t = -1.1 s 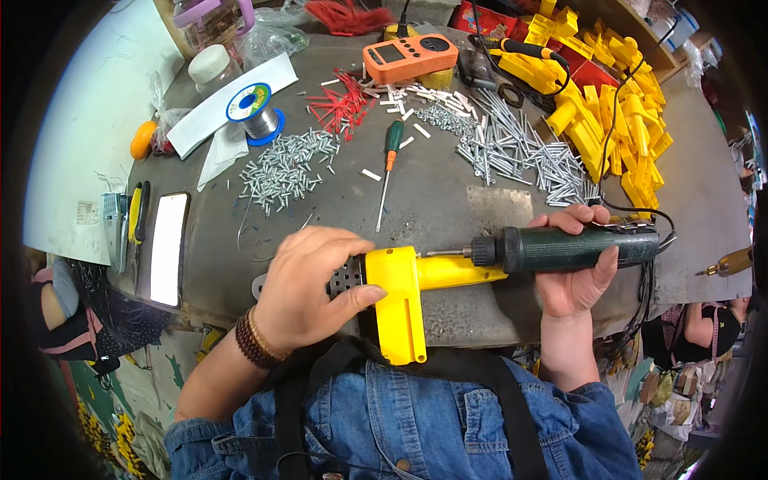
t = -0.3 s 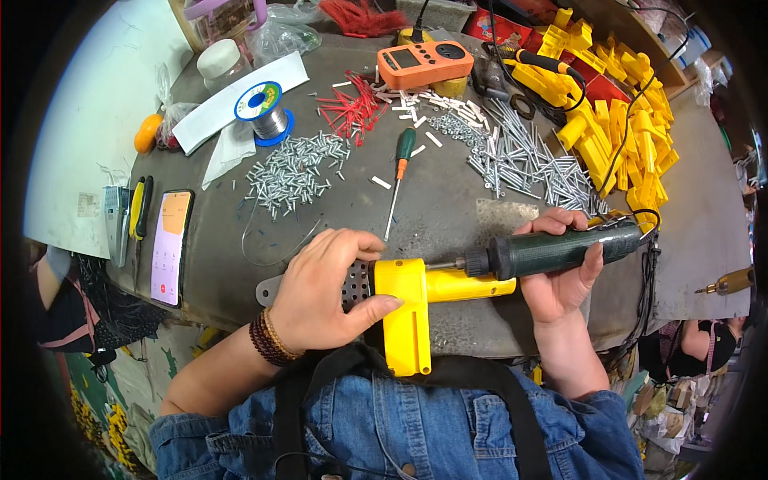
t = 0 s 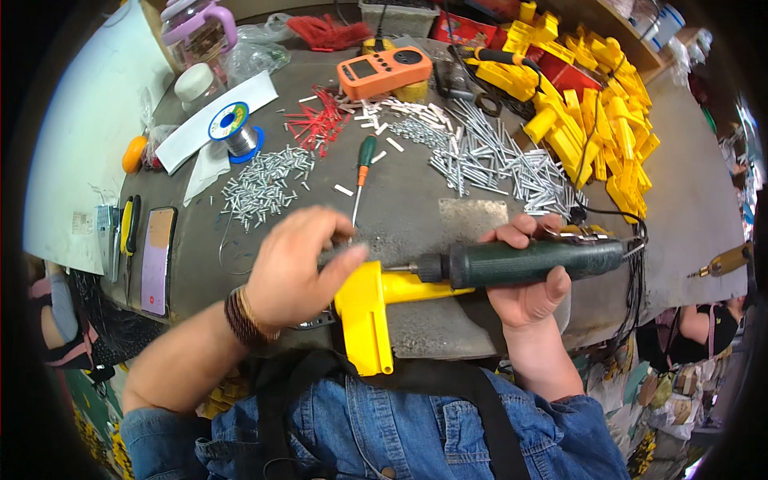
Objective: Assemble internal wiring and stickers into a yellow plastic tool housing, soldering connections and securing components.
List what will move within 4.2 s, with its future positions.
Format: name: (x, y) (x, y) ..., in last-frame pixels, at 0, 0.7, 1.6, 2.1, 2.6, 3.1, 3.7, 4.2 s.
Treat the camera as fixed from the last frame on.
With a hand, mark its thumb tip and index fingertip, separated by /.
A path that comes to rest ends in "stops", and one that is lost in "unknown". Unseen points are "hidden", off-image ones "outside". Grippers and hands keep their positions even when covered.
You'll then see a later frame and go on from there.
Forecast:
dark green electric screwdriver: (528, 262) (526, 260) (519, 253) (519, 252) (520, 247) (520, 246) stops
yellow tool housing with perforated metal plate: (364, 302) (358, 298) (379, 303) (381, 305) (382, 304) stops
left hand: (362, 255)/(350, 236) (434, 182)/(431, 178) (317, 287)/(319, 274) (319, 287)/(319, 273) (319, 287)/(319, 270) (322, 285)/(314, 274) stops
right hand: (562, 282)/(556, 215) (554, 274)/(549, 214) (565, 265)/(556, 212) (565, 265)/(557, 221) (566, 257)/(557, 216) (568, 253)/(556, 214) (567, 249)/(554, 214) (562, 248)/(554, 213)

